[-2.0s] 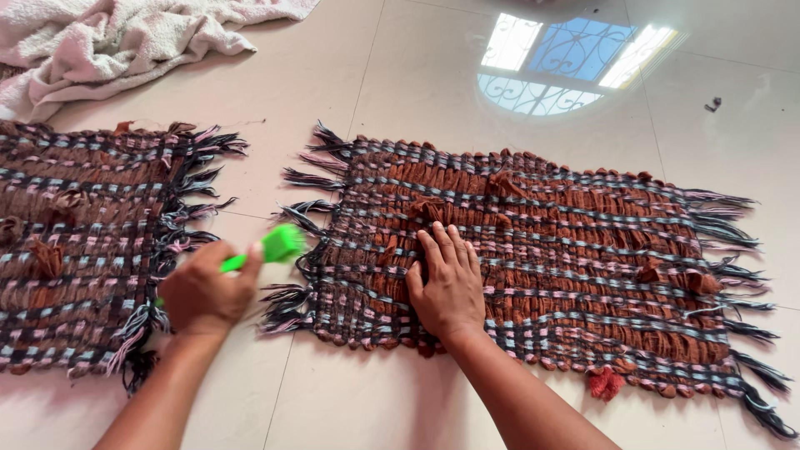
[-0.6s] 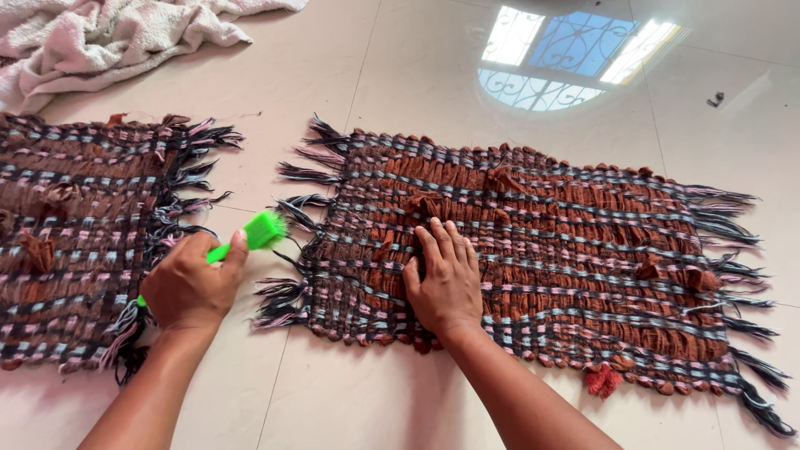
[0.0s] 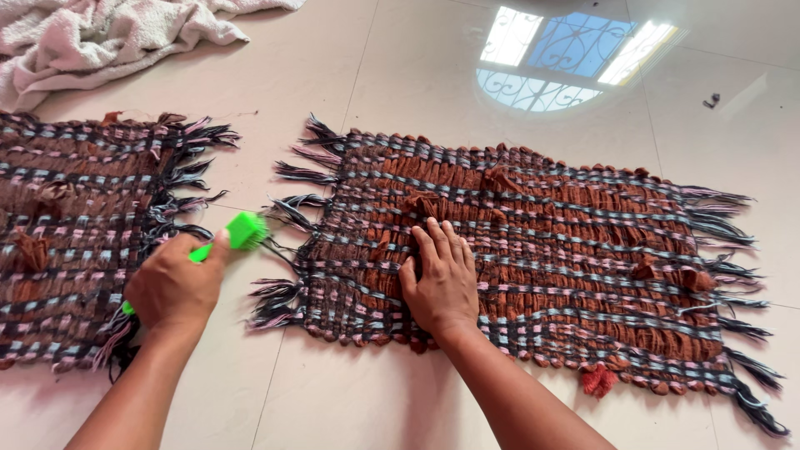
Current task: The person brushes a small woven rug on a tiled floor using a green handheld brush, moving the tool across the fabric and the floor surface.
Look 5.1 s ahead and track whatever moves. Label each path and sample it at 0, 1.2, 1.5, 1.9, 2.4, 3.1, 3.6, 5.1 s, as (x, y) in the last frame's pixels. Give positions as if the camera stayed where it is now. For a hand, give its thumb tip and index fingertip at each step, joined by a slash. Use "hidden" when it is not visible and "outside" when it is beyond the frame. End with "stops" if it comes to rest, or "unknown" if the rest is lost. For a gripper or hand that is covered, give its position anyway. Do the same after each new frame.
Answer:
green handheld brush: (230, 239) (311, 213) (263, 210) (291, 226) (257, 227) (238, 240) (299, 267) (322, 267)
left hand: (228, 237)/(200, 258) (302, 213)/(288, 217) (259, 213)/(248, 217) (280, 233)/(270, 233) (243, 230)/(229, 236) (234, 235)/(203, 256) (300, 261)/(266, 268) (326, 258)/(294, 266)

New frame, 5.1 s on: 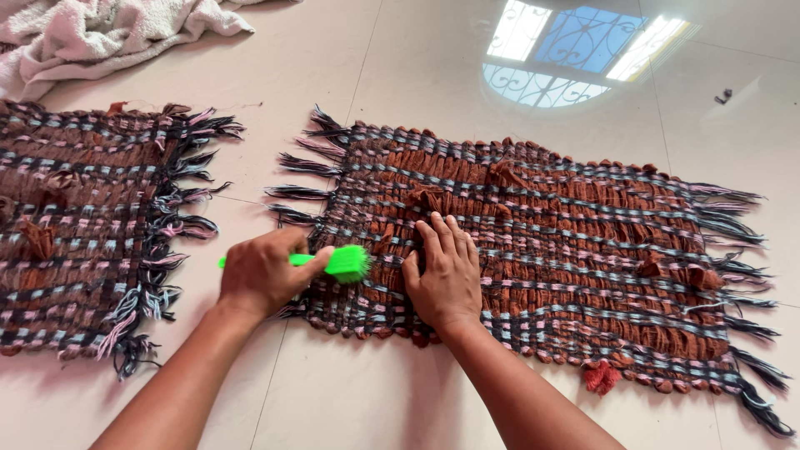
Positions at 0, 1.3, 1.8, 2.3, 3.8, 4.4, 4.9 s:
green handheld brush: (325, 261) (308, 246) (262, 262) (309, 274) (281, 281) (299, 287) (262, 277)
left hand: (330, 253)/(298, 261) (304, 238)/(276, 250) (265, 254)/(234, 260) (309, 267)/(278, 273) (274, 277)/(244, 296) (291, 282)/(260, 297) (252, 275)/(223, 296)

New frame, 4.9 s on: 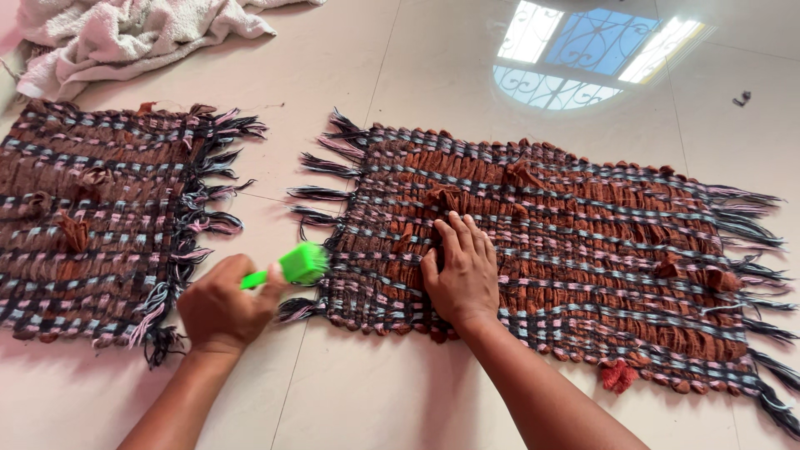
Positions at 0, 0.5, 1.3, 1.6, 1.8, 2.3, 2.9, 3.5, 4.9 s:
green handheld brush: (284, 270) (250, 259) (247, 270) (289, 262) (310, 273) (345, 254) (284, 225) (335, 282) (335, 278)
left hand: (275, 269)/(246, 288) (245, 258)/(218, 274) (244, 268)/(215, 282) (283, 256)/(254, 273) (305, 269)/(271, 283) (338, 250)/(305, 264) (278, 227)/(250, 241) (334, 282)/(307, 286) (336, 281)/(304, 287)

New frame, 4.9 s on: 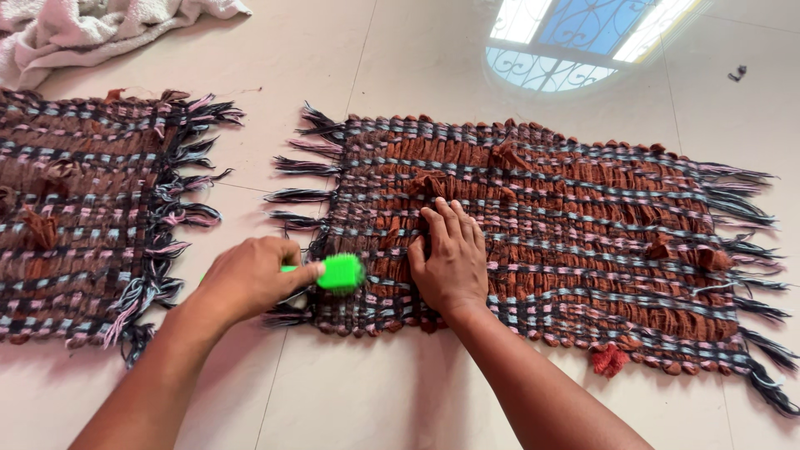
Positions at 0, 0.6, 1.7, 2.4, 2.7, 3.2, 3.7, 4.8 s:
green handheld brush: (319, 273) (347, 274) (394, 202) (419, 228) (419, 236) (417, 289) (442, 277) (460, 272)
left hand: (319, 275)/(286, 283) (349, 277)/(319, 283) (390, 212)/(398, 215) (372, 223)/(366, 188) (367, 219)/(366, 187) (376, 219)/(364, 188) (396, 239)/(383, 191) (413, 251)/(405, 205)
right hand: (419, 240)/(430, 208) (419, 239)/(430, 207) (422, 219)/(422, 213) (437, 230)/(438, 240) (440, 247)/(434, 243) (437, 287)/(432, 278) (461, 294)/(453, 281) (483, 293)/(471, 271)

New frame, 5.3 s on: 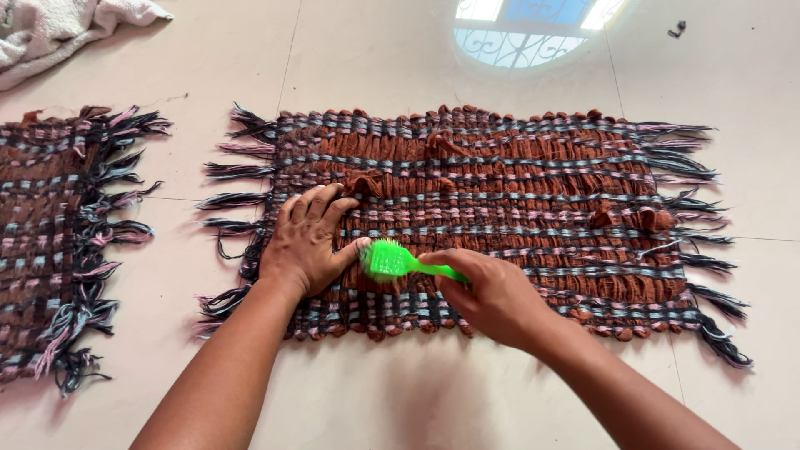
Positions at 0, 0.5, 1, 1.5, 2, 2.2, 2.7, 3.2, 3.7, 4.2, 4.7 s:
green handheld brush: (412, 265) (416, 274) (411, 297) (419, 290) (399, 315) (388, 288) (431, 266) (424, 268) (445, 255) (430, 273) (440, 277)
left hand: (366, 244)/(351, 198) (364, 245)/(349, 198) (369, 253)/(347, 199) (367, 251)/(347, 198) (367, 252)/(346, 200) (367, 252)/(346, 199) (391, 233)/(349, 173) (398, 239)/(368, 177) stops
right hand: (435, 282)/(421, 265) (445, 289)/(426, 270) (440, 301)/(424, 291) (444, 293)/(429, 285) (428, 315)/(406, 304) (407, 302)/(391, 283) (447, 272)/(438, 260) (440, 276)/(432, 260) (460, 269)/(449, 253) (450, 285)/(436, 269) (465, 284)/(445, 267)

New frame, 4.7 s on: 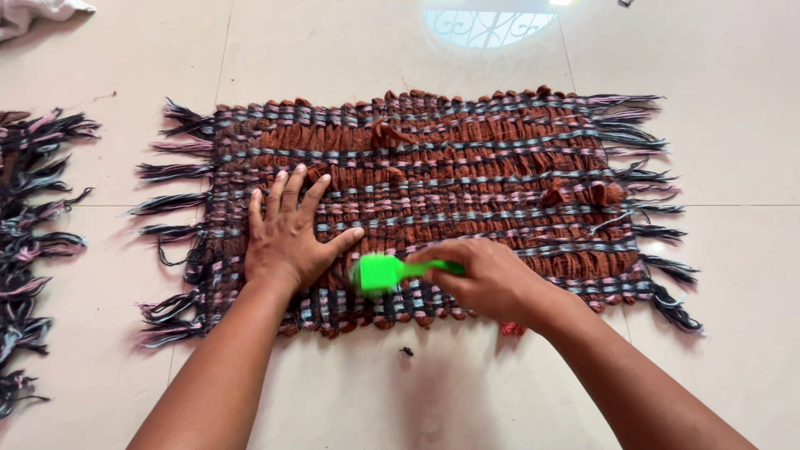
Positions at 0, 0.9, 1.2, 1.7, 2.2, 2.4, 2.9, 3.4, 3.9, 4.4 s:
green handheld brush: (405, 270) (397, 306) (397, 261) (387, 266) (403, 267) (413, 300) (416, 301) (419, 278) (388, 264) (386, 283)
right hand: (431, 275)/(411, 260) (419, 298)/(399, 288) (416, 273)/(398, 256) (408, 283)/(388, 264) (419, 273)/(404, 261) (438, 296)/(418, 290) (435, 296)/(411, 287) (439, 285)/(427, 282) (418, 287)/(398, 264) (415, 296)/(392, 280)

